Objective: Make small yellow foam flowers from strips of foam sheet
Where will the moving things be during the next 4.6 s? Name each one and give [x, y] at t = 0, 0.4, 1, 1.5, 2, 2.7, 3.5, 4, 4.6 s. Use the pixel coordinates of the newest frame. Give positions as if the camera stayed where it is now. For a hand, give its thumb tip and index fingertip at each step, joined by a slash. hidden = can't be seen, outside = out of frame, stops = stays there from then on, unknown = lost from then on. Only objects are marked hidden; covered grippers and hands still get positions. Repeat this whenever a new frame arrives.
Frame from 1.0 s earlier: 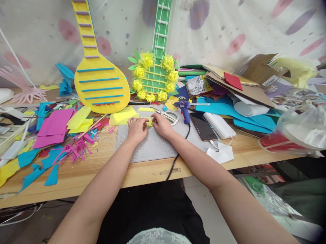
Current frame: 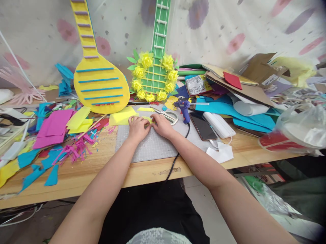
yellow foam strip: [148, 120] [148, 120] [148, 122] [145, 121] [145, 120] [145, 120] [145, 121] [144, 120] [141, 115]
left hand: [151, 125]/[150, 126] [150, 125]/[150, 127] [145, 124]/[147, 119] [139, 123]/[139, 120] [141, 123]/[139, 120] [147, 123]/[143, 123] [137, 125]/[142, 123] [142, 121]/[140, 115] [141, 116]/[140, 115]
right hand: [153, 124]/[150, 118] [156, 122]/[151, 118] [153, 125]/[149, 119] [152, 125]/[149, 118] [152, 124]/[149, 119] [150, 124]/[149, 123] [152, 124]/[149, 123] [152, 124]/[149, 121] [151, 115]/[156, 110]

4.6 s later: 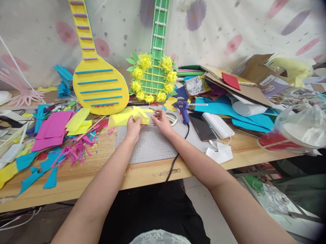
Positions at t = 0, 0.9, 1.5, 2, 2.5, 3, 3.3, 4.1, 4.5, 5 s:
yellow foam strip: [141, 116] [147, 122] stops
left hand: [141, 117]/[140, 116] [139, 123]/[144, 115] [141, 127]/[144, 116] [142, 125]/[140, 117] [142, 124]/[139, 116] [141, 124]/[137, 116] [142, 124]/[140, 117] [146, 123]/[143, 113] [139, 126]/[143, 114] [138, 127]/[143, 114]
right hand: [151, 116]/[155, 111] [152, 119]/[153, 110] [156, 124]/[150, 118] [154, 122]/[152, 115] [154, 122]/[152, 115] [155, 122]/[153, 116] [154, 122]/[152, 119] [151, 123]/[152, 118] [156, 122]/[153, 114] [156, 121]/[153, 113]

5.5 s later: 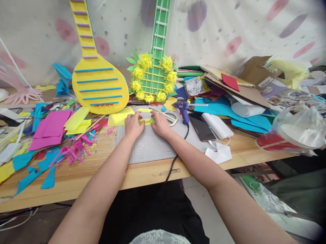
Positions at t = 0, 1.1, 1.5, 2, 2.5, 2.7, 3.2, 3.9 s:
left hand: [143, 120]/[142, 112] [145, 126]/[147, 118] [142, 124]/[146, 116] [146, 124]/[146, 115] [150, 123]/[146, 118] [151, 126]/[147, 120] [153, 123]/[146, 119] [156, 126]/[149, 121]
right hand: [153, 122]/[150, 113] [154, 125]/[147, 117] [154, 123]/[148, 116] [153, 121]/[150, 110] [149, 117]/[154, 112] [150, 117]/[155, 111] [148, 117]/[154, 112] [150, 116]/[156, 110]

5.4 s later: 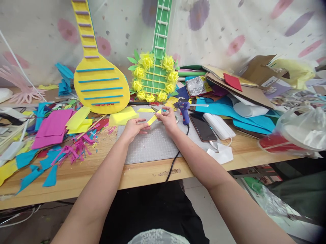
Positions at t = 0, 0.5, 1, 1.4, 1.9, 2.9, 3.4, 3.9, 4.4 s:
left hand: [149, 124]/[147, 119] [148, 121]/[140, 113] [150, 120]/[142, 116] [151, 123]/[144, 118] [152, 123]/[143, 118] [151, 125]/[144, 120] [150, 121]/[144, 117] [146, 124]/[139, 119] [147, 122]/[142, 117]
right hand: [155, 113]/[163, 109] [155, 113]/[162, 109] [147, 120]/[154, 109] [154, 114]/[162, 107] [147, 120]/[154, 110] [160, 109]/[163, 106] [154, 115]/[159, 110] [156, 113]/[162, 110] [157, 112]/[159, 109]

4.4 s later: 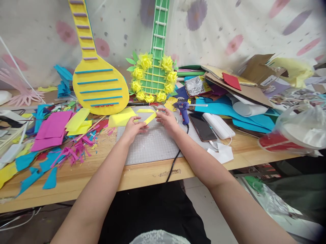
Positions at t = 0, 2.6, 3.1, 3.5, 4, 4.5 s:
yellow foam strip: [150, 119] [145, 110] stops
yellow foam strip: hidden [120, 118] [139, 115] [146, 119] [144, 122] [144, 123]
right hand: [156, 112]/[158, 110] [132, 122]/[128, 120] [152, 118]/[150, 114] [156, 119]/[155, 115] [155, 125]/[151, 122] [152, 130]/[146, 121]

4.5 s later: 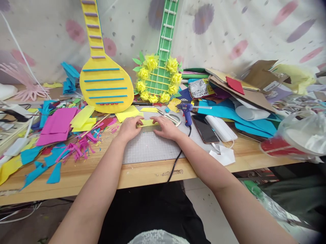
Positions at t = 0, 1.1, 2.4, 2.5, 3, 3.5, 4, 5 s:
left hand: [139, 128]/[145, 120] [138, 124]/[133, 115] [147, 125]/[143, 124] [147, 125]/[143, 124] [147, 125]/[143, 124] [134, 124]/[136, 119] [140, 123]/[140, 123] [144, 120]/[138, 122]
right hand: [155, 130]/[149, 120] [154, 122]/[154, 115] [150, 125]/[154, 116] [152, 125]/[154, 115] [152, 124]/[146, 118] [152, 125]/[147, 119] [152, 125]/[146, 118] [155, 121]/[150, 118]

